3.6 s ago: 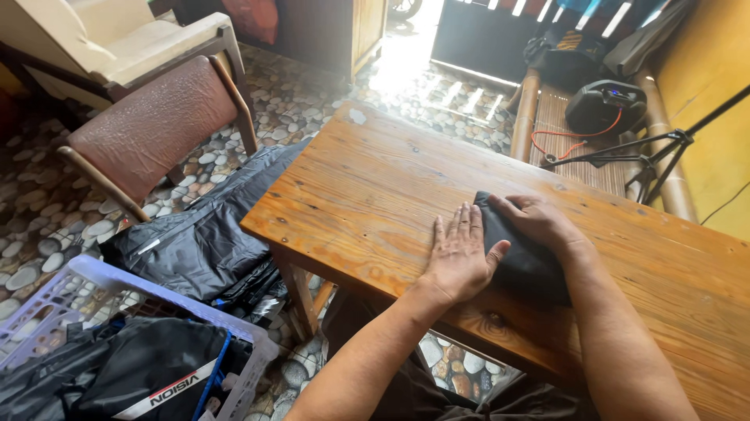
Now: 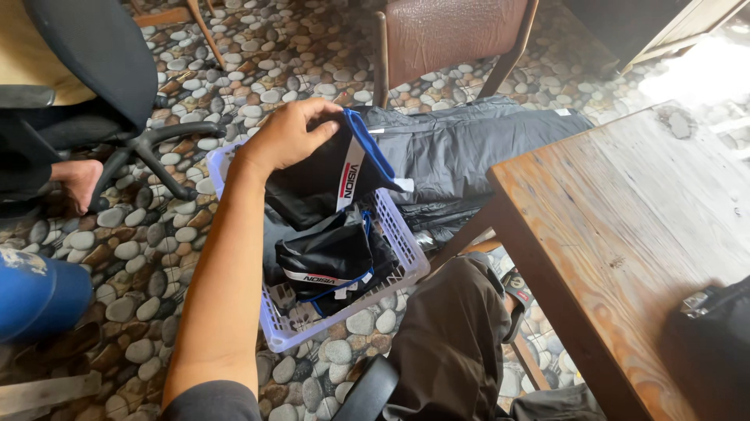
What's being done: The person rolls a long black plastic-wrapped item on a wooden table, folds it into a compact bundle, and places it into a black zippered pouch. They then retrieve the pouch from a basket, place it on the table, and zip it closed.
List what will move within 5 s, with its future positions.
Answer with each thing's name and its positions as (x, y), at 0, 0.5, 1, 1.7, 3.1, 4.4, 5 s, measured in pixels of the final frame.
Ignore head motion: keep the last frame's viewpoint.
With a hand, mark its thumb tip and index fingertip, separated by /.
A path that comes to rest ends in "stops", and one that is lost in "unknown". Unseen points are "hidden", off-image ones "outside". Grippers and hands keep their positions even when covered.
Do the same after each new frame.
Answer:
black VISION pouch with blue zipper: (332, 170) (538, 235) (650, 291) (644, 273) (698, 286) outside outside
left hand: (335, 129)/(343, 116) (642, 207)/(649, 205) outside outside outside outside outside

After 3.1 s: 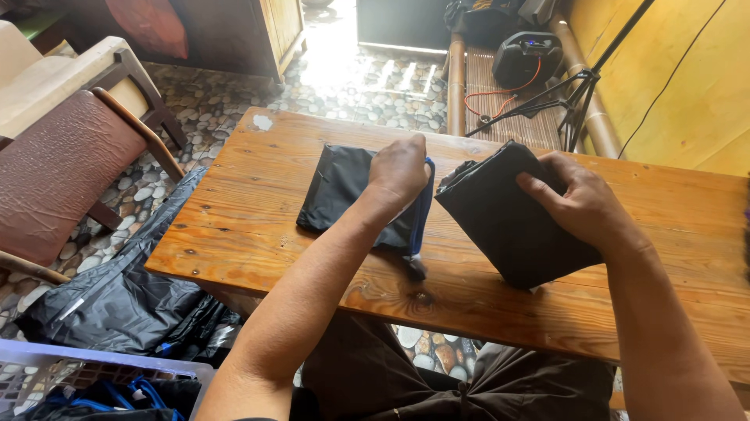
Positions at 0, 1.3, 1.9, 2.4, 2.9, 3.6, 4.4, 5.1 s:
folded black plastic bundle: (516, 218) (490, 210) (483, 213) (486, 220) (486, 228) (491, 230) (482, 227) (475, 235)
black VISION pouch with blue zipper: (361, 199) (384, 139) (376, 118) (374, 133) (378, 146) (394, 125) (443, 100) (437, 108)
left hand: (419, 164)/(419, 158) (463, 141)/(462, 133) (457, 140)/(462, 131) (460, 153)/(460, 153) (446, 167)/(444, 162) (486, 176)/(489, 151) (466, 189)/(440, 178) (454, 187)/(425, 181)
right hand: (522, 177)/(525, 173) (490, 184)/(501, 155) (476, 188)/(481, 159) (468, 191)/(471, 159) (462, 195)/(465, 152) (481, 180)/(488, 150) (506, 179)/(527, 152) (494, 230)/(495, 197)

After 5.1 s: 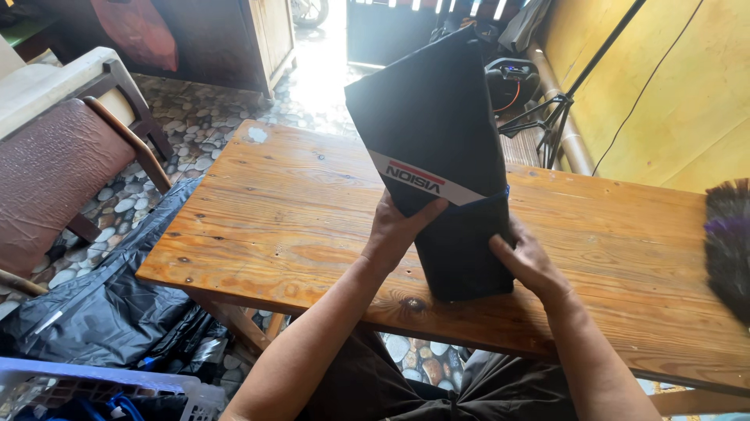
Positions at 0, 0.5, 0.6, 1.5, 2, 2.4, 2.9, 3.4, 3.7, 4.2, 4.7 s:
folded black plastic bundle: (464, 246) (467, 246) (468, 247) (501, 258) (500, 246) (475, 257) (471, 256) (462, 249) (474, 243) (488, 264) (485, 260)
black VISION pouch with blue zipper: (431, 126) (432, 126) (432, 129) (407, 203) (449, 136) (443, 144) (437, 150) (420, 147) (426, 143) (401, 212) (416, 215)
left hand: (447, 199)/(419, 194) (452, 210)/(425, 198) (452, 209)/(427, 199) (460, 249)/(465, 207) (483, 208)/(445, 152) (448, 195)/(420, 183) (448, 193)/(421, 188) (439, 190)/(409, 186) (433, 199)/(367, 167) (453, 271)/(457, 223) (474, 264)/(471, 223)
right hand: (482, 241)/(483, 211) (471, 233)/(482, 228) (470, 232)/(483, 227) (493, 256)/(497, 223) (498, 231)/(513, 207) (471, 238)/(480, 223) (469, 226)/(478, 218) (459, 251)/(471, 229) (476, 253)/(488, 230) (487, 281)/(482, 244) (478, 266)/(498, 228)

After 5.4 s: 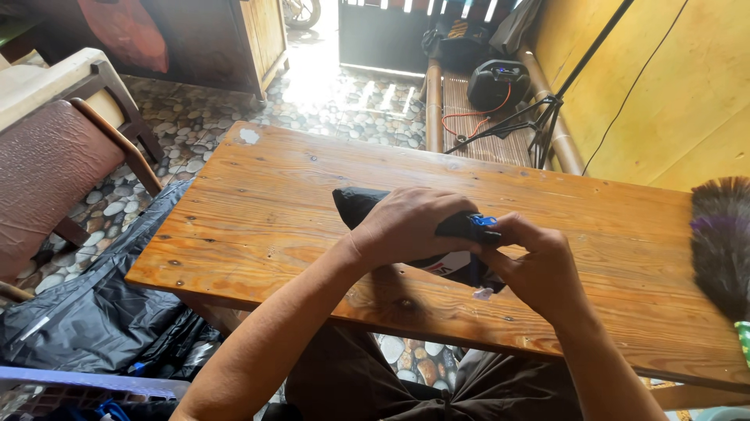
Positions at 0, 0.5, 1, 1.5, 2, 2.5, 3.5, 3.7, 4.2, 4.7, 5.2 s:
black VISION pouch with blue zipper: (420, 234) (456, 236) (451, 238) (447, 238) (449, 242) (444, 244) (445, 250) stops
left hand: (474, 251)/(476, 211) (477, 225)/(468, 197) (443, 205)/(435, 198) (437, 207)/(433, 202) (444, 225)/(440, 198) (445, 230)/(434, 218) (443, 229)/(426, 231) (446, 229)/(428, 229) (454, 240)/(443, 221) (452, 239)/(443, 228) (454, 238)/(439, 229)
right hand: (474, 252)/(481, 235) (484, 227)/(484, 215) (475, 253)/(477, 205) (464, 234)/(470, 205) (469, 241)/(474, 221) (471, 244)/(472, 221) (469, 249)/(467, 230) (469, 246)/(469, 231) (469, 240)/(470, 231) (470, 247)/(471, 215) (484, 249)/(502, 219)

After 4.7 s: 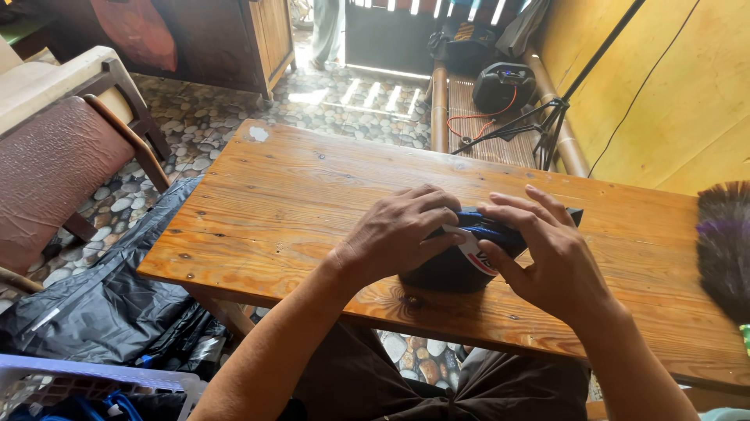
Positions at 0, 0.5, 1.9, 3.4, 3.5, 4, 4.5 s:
left hand: (461, 237)/(453, 226) (463, 236)/(448, 227) (462, 240)/(447, 228) (477, 234)/(462, 221) stops
right hand: (479, 245)/(480, 213) (493, 247)/(511, 218) (489, 243)/(496, 232) (494, 240)/(493, 238) (499, 240)/(493, 237) (507, 249)/(518, 210) (511, 243)/(519, 222)

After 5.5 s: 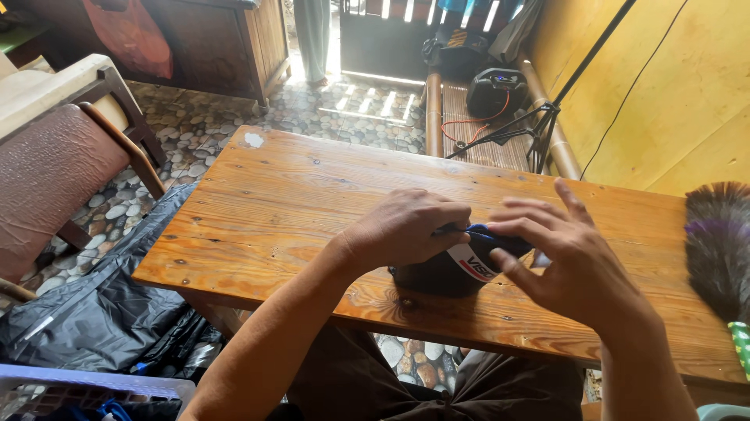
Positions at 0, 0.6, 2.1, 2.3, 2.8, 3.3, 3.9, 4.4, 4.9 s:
black VISION pouch with blue zipper: (450, 257) (448, 252) (446, 253) (442, 252) (441, 253) (441, 252) (440, 253) (437, 251) (433, 254)
left hand: (463, 238)/(453, 231) (455, 239)/(449, 214) (446, 238)/(431, 220) (446, 235)/(429, 222) (445, 232)/(426, 223) (438, 233)/(435, 213) (441, 228)/(440, 218) (443, 233)/(444, 210) (432, 228)/(434, 215)
right hand: (491, 257)/(489, 226) (479, 242)/(476, 227) (465, 241)/(464, 220) (459, 246)/(452, 209) (456, 242)/(451, 208) (461, 236)/(452, 221) (451, 233)/(451, 218) (454, 231)/(450, 221) (424, 237)/(432, 203)

